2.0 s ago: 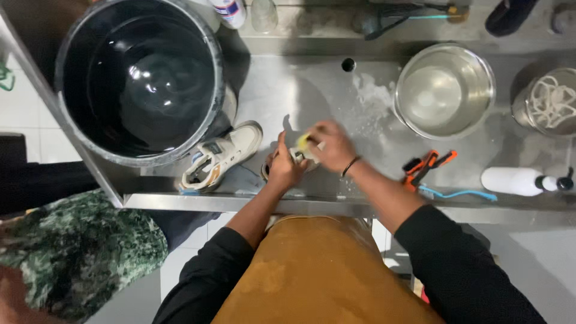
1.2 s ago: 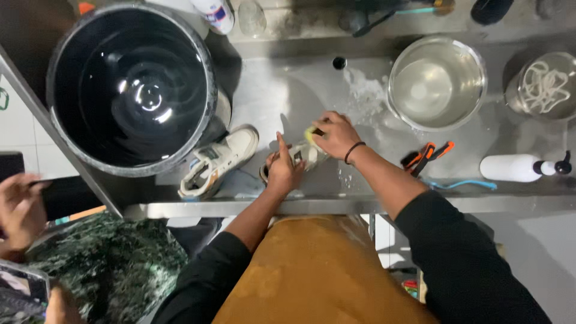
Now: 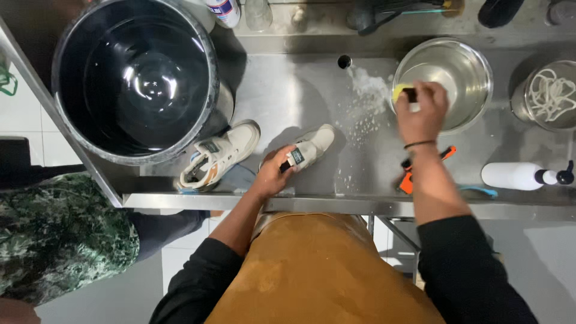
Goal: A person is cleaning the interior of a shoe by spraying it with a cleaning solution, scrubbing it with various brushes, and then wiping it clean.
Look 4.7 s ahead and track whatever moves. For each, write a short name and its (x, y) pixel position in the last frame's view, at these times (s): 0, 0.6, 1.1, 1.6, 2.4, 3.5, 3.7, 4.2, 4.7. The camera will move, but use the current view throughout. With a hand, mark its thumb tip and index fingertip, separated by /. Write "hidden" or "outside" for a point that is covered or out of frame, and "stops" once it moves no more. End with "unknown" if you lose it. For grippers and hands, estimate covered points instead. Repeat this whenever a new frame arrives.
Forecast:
white sneaker with tan and black accents: (302, 152) (299, 153) (303, 149) (301, 153) (317, 152) (307, 149) stops
yellow-bristled scrub brush: (405, 94) (315, 143) (429, 93) (313, 135) (447, 102) (353, 108) (338, 109) (333, 122) (320, 158)
left hand: (297, 167)/(296, 143) (301, 168)/(295, 145) (287, 170)/(293, 156) (297, 163)/(302, 155) (299, 165)/(305, 150) (304, 150)/(299, 143) (304, 150)/(301, 139) (303, 153)/(296, 148) (304, 151)/(300, 152)
right hand: (404, 96)/(414, 84) (312, 148)/(314, 145) (424, 94)/(436, 84) (310, 140)/(314, 133) (435, 106)/(457, 95) (315, 155)/(311, 141) (337, 106)/(337, 103) (333, 123)/(333, 119) (314, 180)/(315, 171)

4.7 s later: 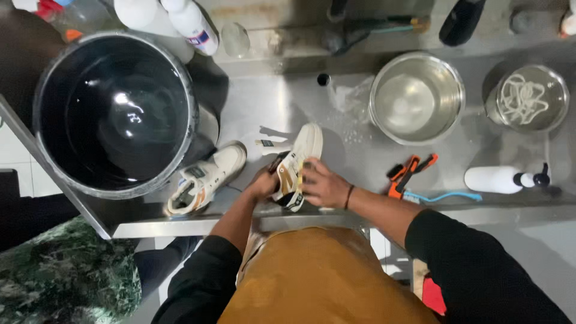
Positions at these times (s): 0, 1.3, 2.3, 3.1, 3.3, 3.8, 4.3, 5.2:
white sneaker with tan and black accents: (296, 167) (303, 165) (303, 161) (304, 161) (310, 160) (304, 165) (304, 152) (302, 156)
yellow-bristled scrub brush: (304, 176) (307, 138) (312, 142) (302, 150) (323, 126) (304, 156) (295, 174) (299, 182)
left hand: (288, 169)/(285, 169) (286, 155)/(285, 159) (293, 157)/(292, 153) (302, 159)/(301, 157) (299, 156)/(295, 155) (292, 160)/(293, 159) (289, 154)/(290, 157) (285, 171)/(285, 156)
right hand: (300, 198)/(301, 189) (304, 145)/(309, 142) (308, 151)/(311, 143) (299, 156)/(305, 151) (318, 129)/(325, 123) (306, 164)/(307, 155) (296, 197)/(291, 186) (308, 205)/(297, 188)

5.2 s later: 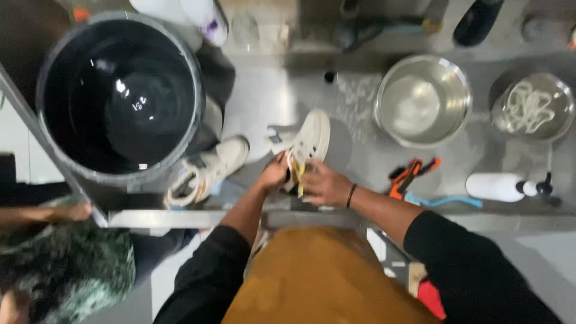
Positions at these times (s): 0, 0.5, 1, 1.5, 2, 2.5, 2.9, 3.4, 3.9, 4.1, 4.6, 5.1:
white sneaker with tan and black accents: (306, 151) (307, 147) (287, 145) (302, 156) (303, 154) (304, 157) (308, 155) (303, 162) (303, 159) (309, 154) stops
yellow-bristled scrub brush: (301, 176) (291, 177) (367, 117) (421, 114) (333, 136) (307, 155) (327, 123) (305, 135) (301, 138) (332, 122) (337, 128) (347, 126)
left hand: (287, 165)/(288, 150) (288, 163)/(290, 152) (286, 176)/(284, 177) (305, 167)/(296, 130) (300, 180)/(284, 150) (297, 183)/(285, 155) (300, 182)/(285, 154) (298, 184)/(286, 154) (300, 182)/(285, 153) (299, 178)/(285, 151) (303, 179)/(287, 151) (304, 175)/(290, 149)
right hand: (309, 200)/(299, 183) (289, 194)/(285, 176) (365, 122)/(371, 116) (411, 114)/(428, 108) (325, 145)/(337, 129) (303, 172)/(301, 157) (323, 128)/(326, 119) (304, 148)/(305, 132) (300, 144)/(300, 140) (331, 120)/(333, 119) (331, 129)/(339, 126) (344, 130)/(350, 127)

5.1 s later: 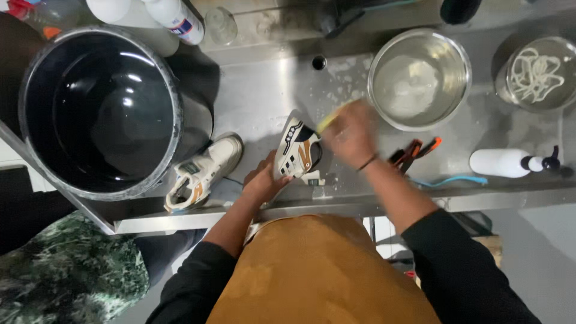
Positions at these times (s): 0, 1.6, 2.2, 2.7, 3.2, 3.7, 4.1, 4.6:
white sneaker with tan and black accents: (297, 151) (287, 148) (292, 141) (285, 142) (285, 140) (304, 146) (300, 138) (305, 153)
yellow-bristled scrub brush: (331, 121) (301, 141) (346, 105) (303, 124) (301, 128) (407, 99) (327, 116) (312, 122)
left hand: (292, 176)/(277, 150) (281, 168)/(281, 150) (302, 168)/(276, 141) (293, 166)/(273, 137) (292, 162)/(272, 135) (314, 148)/(292, 114) (302, 160)/(281, 120) (297, 165)/(289, 133)
right hand: (329, 125)/(334, 122) (298, 152)/(300, 144) (344, 112)/(350, 114) (304, 132)/(305, 119) (298, 134)/(301, 127) (397, 96)/(408, 88) (321, 120)/(329, 105) (306, 122)/(309, 118)

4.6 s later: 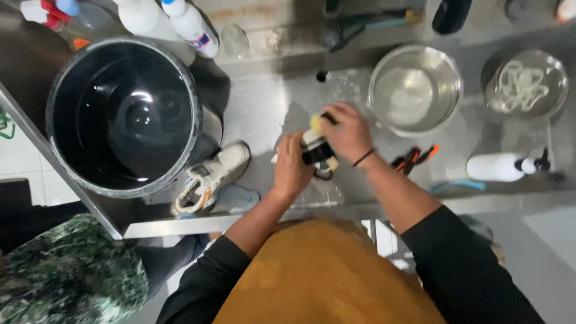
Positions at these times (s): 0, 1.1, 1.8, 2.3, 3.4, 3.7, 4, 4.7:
white sneaker with tan and black accents: (316, 152) (293, 144) (291, 137) (290, 143) (289, 136) (292, 133) stops
yellow-bristled scrub brush: (324, 121) (305, 146) (314, 137) (331, 116) (325, 130) (330, 105) (324, 103) (374, 109)
left hand: (308, 165)/(302, 133) (296, 161)/(274, 124) (296, 154)/(284, 113) (287, 155)/(271, 115) (292, 147)/(271, 105) (293, 147)/(275, 103) (292, 148)/(279, 108) (299, 144)/(287, 111)
right hand: (319, 121)/(322, 117) (302, 149)/(307, 142) (312, 141)/(321, 139) (318, 124)/(325, 119) (314, 143)/(319, 135) (314, 114)/(321, 103) (308, 124)/(316, 110) (370, 112)/(375, 102)

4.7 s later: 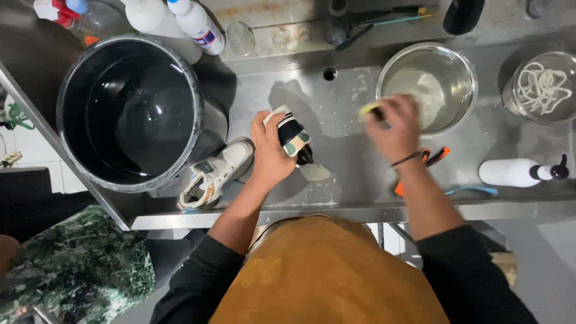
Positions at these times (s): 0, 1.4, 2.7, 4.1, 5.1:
white sneaker with tan and black accents: (292, 137) (290, 144) (292, 162) (293, 157) (290, 157)
yellow-bristled scrub brush: (374, 112) (401, 101) (304, 153) (408, 103) (315, 142)
left hand: (296, 148)/(283, 115) (285, 164)/(259, 131) (283, 180)/(276, 148) (277, 184)/(267, 142) (272, 192)/(262, 153)
right hand: (371, 116)/(376, 106) (391, 102)/(396, 104) (308, 151)/(309, 146) (397, 104)/(406, 99) (311, 141)/(315, 141)

